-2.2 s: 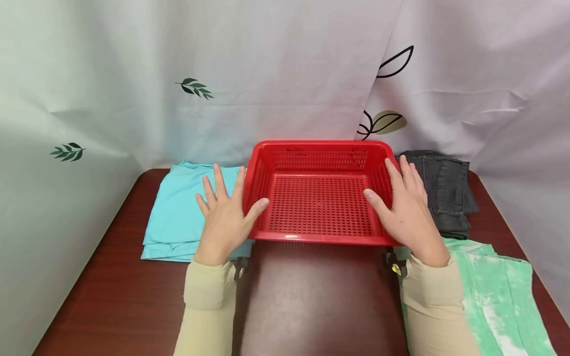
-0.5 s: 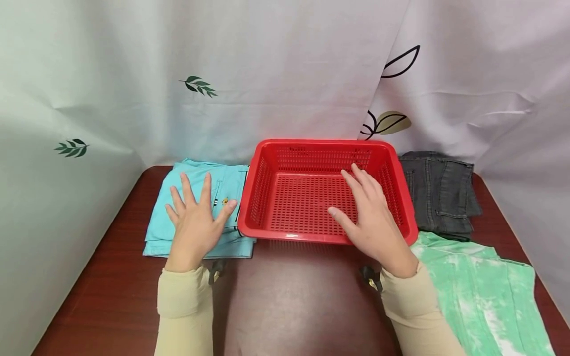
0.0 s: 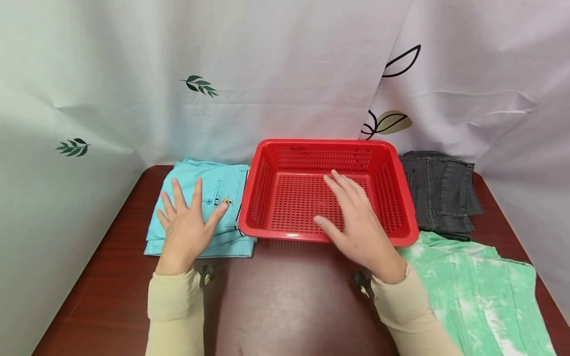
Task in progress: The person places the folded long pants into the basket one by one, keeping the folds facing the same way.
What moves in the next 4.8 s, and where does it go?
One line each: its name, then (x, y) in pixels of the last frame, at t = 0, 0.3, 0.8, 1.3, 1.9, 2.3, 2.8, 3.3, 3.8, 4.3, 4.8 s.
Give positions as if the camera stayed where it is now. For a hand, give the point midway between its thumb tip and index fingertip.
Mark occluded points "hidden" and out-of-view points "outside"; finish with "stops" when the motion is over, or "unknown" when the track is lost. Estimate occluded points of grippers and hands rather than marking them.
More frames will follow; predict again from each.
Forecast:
left hand: (204, 192) (200, 195) (191, 198) (189, 201) (188, 205) (189, 209) (187, 215) (196, 221) unknown
right hand: (316, 199) (302, 208) (284, 224) (271, 238) (263, 252) (255, 268) (255, 273) (259, 274) (257, 272) (251, 264) (242, 256)

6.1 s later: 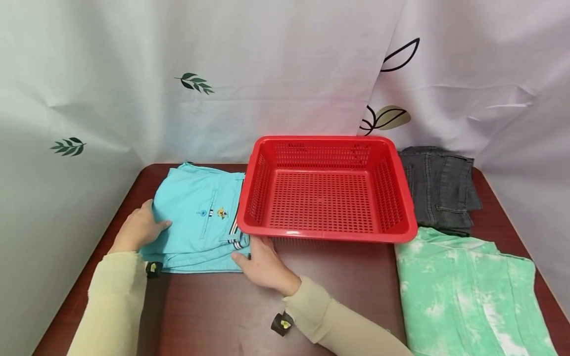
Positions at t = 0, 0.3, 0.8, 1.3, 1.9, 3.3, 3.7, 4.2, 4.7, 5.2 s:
folded light blue pants: (194, 217) (191, 220) (191, 220) (191, 221) (189, 225) (185, 225) (181, 227) (177, 224) (177, 218) (180, 213)
left hand: (148, 214) (144, 221) (143, 221) (145, 219) (144, 220) (132, 222) (126, 223) (116, 220) (112, 218) (112, 214)
right hand: (234, 236) (231, 247) (227, 232) (224, 229) (231, 221) (220, 226) (215, 227) (211, 228) (214, 222) (220, 215)

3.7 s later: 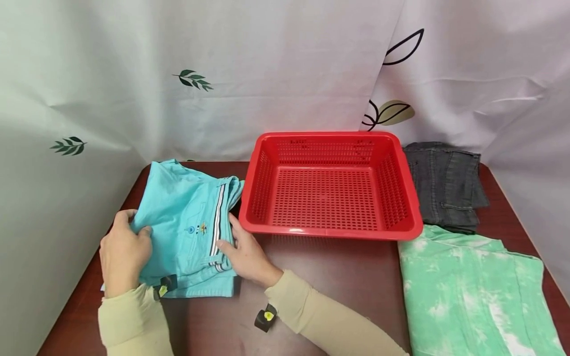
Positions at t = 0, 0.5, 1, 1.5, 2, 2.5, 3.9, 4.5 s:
folded light blue pants: (182, 225) (177, 223) (177, 217) (179, 212) (182, 208) (185, 204) (207, 196) (216, 193)
left hand: (126, 222) (117, 220) (112, 217) (112, 214) (114, 211) (116, 207) (137, 200) (146, 198)
right hand: (215, 226) (211, 227) (213, 221) (219, 214) (223, 209) (229, 203) (255, 185) (266, 178)

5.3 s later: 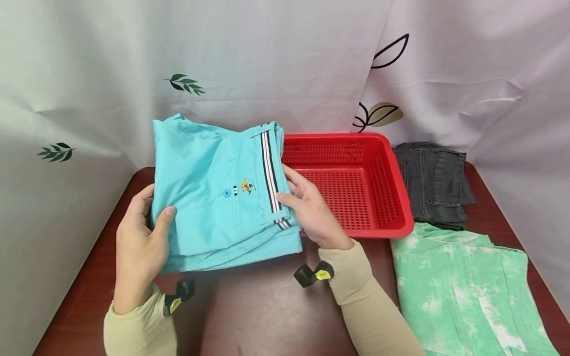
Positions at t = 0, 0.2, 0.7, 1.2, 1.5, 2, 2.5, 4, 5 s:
folded light blue pants: (221, 193) (225, 191) (232, 188) (244, 182) (253, 179) (267, 173) (276, 172) (292, 179) (294, 182)
left hand: (156, 195) (157, 194) (161, 193) (176, 184) (187, 178) (203, 172) (214, 168) (240, 173) (253, 175)
right hand: (272, 175) (275, 174) (284, 171) (296, 166) (304, 163) (318, 159) (325, 158) (336, 159) (318, 179)

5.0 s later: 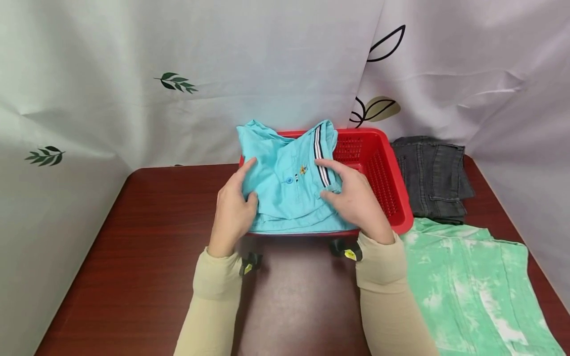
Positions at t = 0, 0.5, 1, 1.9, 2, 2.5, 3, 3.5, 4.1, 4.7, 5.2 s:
folded light blue pants: (290, 181) (294, 182) (299, 187) (302, 188) (302, 188) (302, 188) stops
left hand: (248, 174) (257, 175) (266, 181) (277, 186) (281, 188) (288, 199) (287, 201) (287, 202) (284, 203) stops
right hand: (315, 177) (319, 179) (322, 183) (329, 191) (329, 190) (327, 191) (316, 204) (319, 215) (319, 220) (320, 216) (329, 222)

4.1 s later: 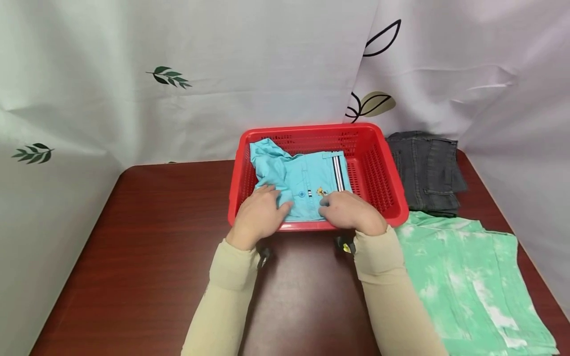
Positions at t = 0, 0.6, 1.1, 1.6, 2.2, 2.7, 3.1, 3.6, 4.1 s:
left hand: (281, 200) (281, 203) (280, 202) (282, 204) (281, 206) (280, 208) (275, 199) (286, 188) (317, 204)
right hand: (316, 216) (317, 212) (326, 218) (330, 214) (328, 208) (354, 202) (391, 189) (428, 190) (448, 210)

